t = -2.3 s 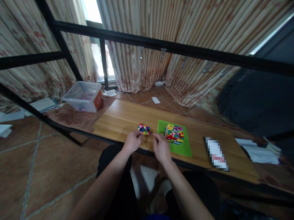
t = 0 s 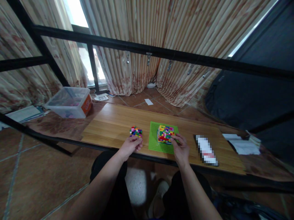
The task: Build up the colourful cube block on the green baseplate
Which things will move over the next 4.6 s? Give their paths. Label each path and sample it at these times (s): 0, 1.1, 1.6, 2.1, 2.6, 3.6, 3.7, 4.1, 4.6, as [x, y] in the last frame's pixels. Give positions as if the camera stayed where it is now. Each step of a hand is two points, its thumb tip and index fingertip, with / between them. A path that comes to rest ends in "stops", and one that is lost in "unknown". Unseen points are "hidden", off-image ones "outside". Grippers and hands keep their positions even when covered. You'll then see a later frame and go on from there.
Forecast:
small red brick: hidden hidden hidden hidden hidden [149, 152] [149, 152] [153, 152] [174, 140]
left hand: [144, 139]/[141, 143] [145, 139]/[141, 144] [145, 140]/[142, 144] [146, 142]/[143, 145] [150, 148]/[146, 154] [151, 151]/[148, 151] stops
right hand: [171, 139]/[171, 137] [173, 139]/[172, 138] [174, 141]/[170, 138] [171, 146]/[168, 139] [149, 151]/[145, 148] [150, 153]/[148, 151] [150, 152]/[149, 150] [155, 152]/[154, 151] [175, 140]/[175, 140]

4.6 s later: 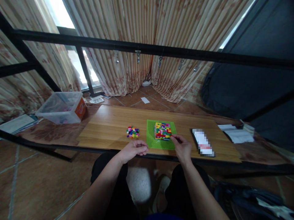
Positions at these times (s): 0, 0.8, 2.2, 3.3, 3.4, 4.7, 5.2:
left hand: [149, 149]/[147, 149] [149, 150]/[148, 149] [138, 139]/[137, 142] [143, 142]/[143, 141] stops
right hand: [171, 136]/[172, 136] [171, 136]/[173, 135] [139, 141]/[137, 143] [168, 142]/[167, 140] [170, 141]/[169, 139] [171, 138]/[169, 137] [169, 142]/[167, 137]

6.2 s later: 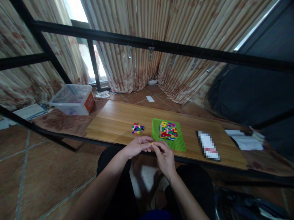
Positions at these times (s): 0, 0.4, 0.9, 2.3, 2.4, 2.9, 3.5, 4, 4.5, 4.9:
small yellow brick: [152, 144] [175, 138] [176, 136] hidden hidden hidden hidden hidden hidden hidden
small green brick: hidden hidden hidden hidden hidden hidden hidden hidden [142, 131] [149, 139]
left hand: [153, 145]/[154, 143] [154, 145]/[153, 143] [153, 146]/[153, 144] [149, 145]/[148, 143] [147, 142]/[145, 141] [137, 135]/[136, 134] [137, 137]/[137, 134] [138, 137]/[137, 135] [142, 133]/[142, 136] [150, 140]/[148, 142]
right hand: [155, 146]/[151, 145] [175, 137]/[173, 137] [176, 135]/[174, 135] [174, 140]/[171, 134] [166, 141]/[163, 135] [143, 132]/[141, 132] [142, 131]/[140, 128] [143, 129]/[139, 127] [144, 132]/[140, 132] [151, 140]/[148, 137]

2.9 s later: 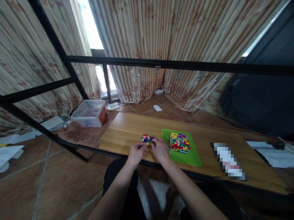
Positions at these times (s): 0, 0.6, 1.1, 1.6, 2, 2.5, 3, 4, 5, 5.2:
small green brick: hidden hidden hidden [152, 143] [159, 151] [163, 152] [187, 146] hidden hidden hidden
small white brick: hidden hidden hidden hidden hidden hidden hidden hidden [164, 157] [178, 152]
left hand: [147, 146]/[146, 146] [147, 148]/[147, 146] [148, 148]/[147, 146] [152, 144]/[153, 148] [161, 152]/[159, 155] [162, 153]/[160, 155] [158, 149]/[156, 151] [159, 150]/[157, 151] [166, 158]/[164, 161] [164, 153]/[163, 155]
right hand: [153, 143]/[151, 143] [152, 142]/[150, 139] [153, 140]/[149, 138] [154, 143]/[150, 143] [162, 153]/[158, 149] [167, 155]/[162, 152] [188, 146]/[185, 146] [185, 149]/[182, 146] [166, 158]/[162, 156] [179, 155]/[176, 153]

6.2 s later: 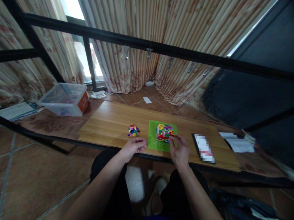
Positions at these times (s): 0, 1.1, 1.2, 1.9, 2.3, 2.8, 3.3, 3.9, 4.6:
small blue brick: hidden hidden hidden hidden hidden [140, 134] [144, 141] [150, 141] [171, 138]
left hand: [148, 143]/[147, 144] [148, 144]/[147, 144] [149, 144]/[147, 144] [143, 143]/[141, 143] [138, 140]/[136, 140] [138, 135]/[137, 139] [146, 141]/[145, 142] stops
right hand: [171, 140]/[169, 138] [171, 142]/[168, 137] [171, 142]/[167, 137] [163, 142]/[160, 137] [139, 135]/[138, 132] [140, 136]/[140, 135] [145, 139]/[144, 137] [152, 140]/[152, 141] [172, 139]/[172, 136]

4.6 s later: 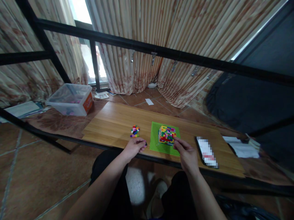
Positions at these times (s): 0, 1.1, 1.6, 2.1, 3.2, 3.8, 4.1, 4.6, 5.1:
small black brick: [146, 144] [146, 144] [145, 144] [146, 144] [149, 144] [154, 143] [167, 145] [176, 145] [175, 140]
right hand: [175, 142]/[174, 138] [172, 139]/[170, 137] [171, 138]/[171, 136] [170, 138]/[172, 135] [151, 146]/[148, 146] [154, 145]/[155, 144] [167, 147]/[170, 146] [177, 147]/[179, 147] [177, 142]/[177, 140]

